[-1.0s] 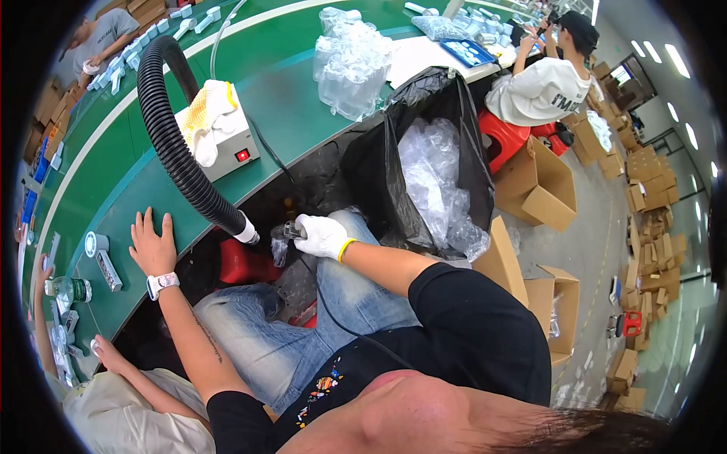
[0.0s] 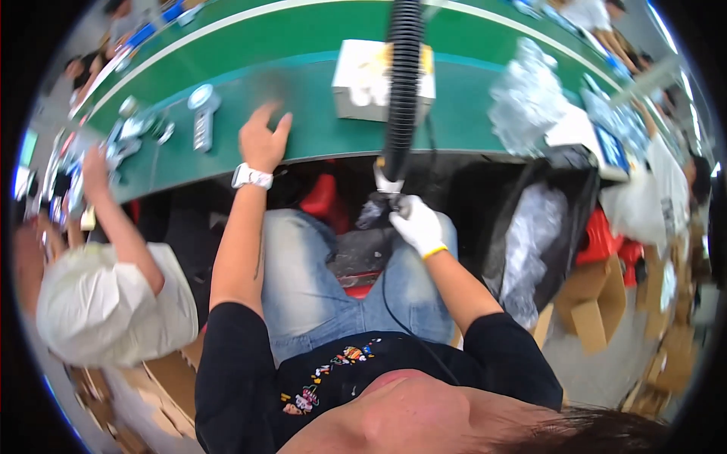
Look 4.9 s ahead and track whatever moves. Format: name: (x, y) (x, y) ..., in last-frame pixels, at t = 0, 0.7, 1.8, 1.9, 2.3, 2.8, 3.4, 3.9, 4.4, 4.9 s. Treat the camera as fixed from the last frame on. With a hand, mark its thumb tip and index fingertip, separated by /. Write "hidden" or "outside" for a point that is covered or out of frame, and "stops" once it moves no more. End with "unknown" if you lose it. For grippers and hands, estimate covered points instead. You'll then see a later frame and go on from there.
light blue handheld fan: (203, 115) (341, 200) (377, 211) (368, 207) (351, 207) (347, 224) (375, 297) (280, 45) (348, 32) (348, 32)
clear plastic cover piece: (400, 205) (393, 198) hidden hidden hidden hidden (387, 289) hidden hidden hidden
clear plastic cover piece: hidden hidden hidden hidden hidden hidden hidden hidden (461, 166) (365, 205)
left hand: (287, 117)/(273, 99) (347, 196)/(357, 190) (376, 225)/(364, 190) (361, 217)/(342, 174) (347, 196)/(327, 171) (332, 196)/(328, 173) (379, 303)/(375, 290) (287, 51)/(289, 45) (319, 130)/(328, 122) (354, 202)/(363, 183)
right hand: (395, 215)/(404, 206) (392, 221)/(375, 201) (362, 239)/(375, 207) (364, 238)/(376, 206) (398, 223)/(362, 229) (381, 238)/(383, 208) (388, 294)/(382, 279) (516, 102)/(527, 94) (482, 168)/(483, 162) (370, 223)/(376, 196)

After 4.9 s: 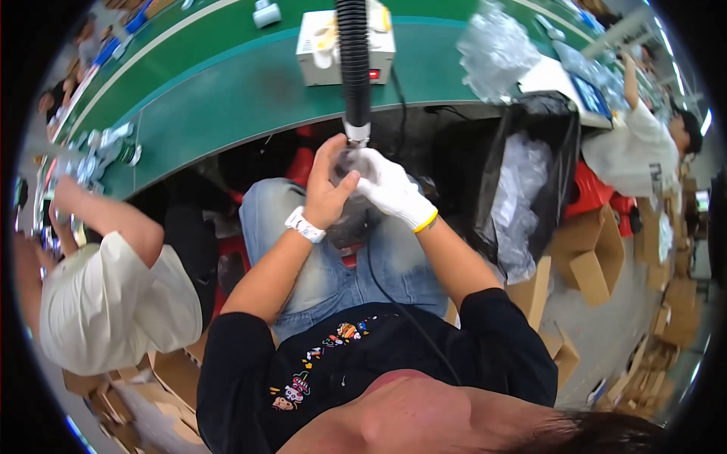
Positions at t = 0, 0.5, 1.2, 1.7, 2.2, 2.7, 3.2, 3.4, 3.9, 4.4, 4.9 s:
light blue handheld fan: hidden hidden hidden hidden hidden hidden (153, 90) (153, 90) (214, 125) (337, 148) (341, 146)
clear plastic cover piece: (348, 166) (374, 153) (346, 172) (369, 180) (397, 180) (394, 178) (393, 179) (397, 179) (367, 155) (371, 196) hidden
left hand: (335, 163)/(344, 144) (356, 166)/(350, 168) (306, 155)/(306, 155) (299, 154)/(300, 153) (274, 110)/(263, 90) (277, 111)/(264, 91) (276, 116)/(264, 97) (265, 100)/(248, 76) (251, 106)/(225, 88) (335, 131)/(309, 122) (347, 154)/(324, 138)
right hand: (354, 184)/(358, 156) (434, 186)/(420, 183) (351, 180)/(353, 148) (376, 187)/(380, 174) (390, 188)/(394, 175) (387, 189)/(392, 174) (387, 188)/(392, 176) (387, 188)/(392, 172) (362, 182)/(342, 158) (367, 215)/(378, 176) (364, 181)/(383, 148)

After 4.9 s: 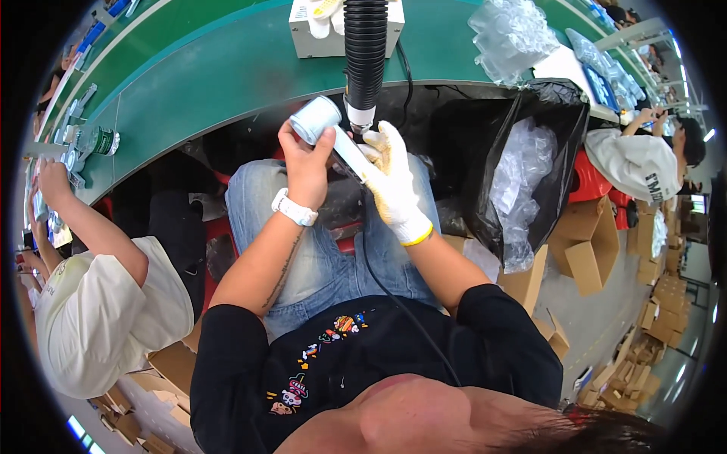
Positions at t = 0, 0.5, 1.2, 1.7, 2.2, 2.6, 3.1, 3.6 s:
light blue handheld fan: (332, 135) (329, 131) (361, 235) (356, 191) (342, 150) (327, 141) (329, 143) (340, 161)
clear plastic cover piece: hidden hidden (371, 228) (362, 178) (362, 161) (352, 154) (362, 156) (377, 157)
left hand: (338, 134)/(311, 117) (320, 137)/(307, 111) (357, 232)/(359, 201) (323, 157)/(332, 152) (327, 143)/(332, 142) (315, 142)/(320, 137) (328, 137)/(329, 135) (345, 134)/(348, 133)
right hand: (357, 164)/(377, 126) (373, 157)/(339, 158) (376, 246)/(368, 215) (364, 211)/(350, 173) (363, 192)/(352, 164) (358, 184)/(349, 165) (366, 176)/(356, 159) (378, 185)/(374, 160)

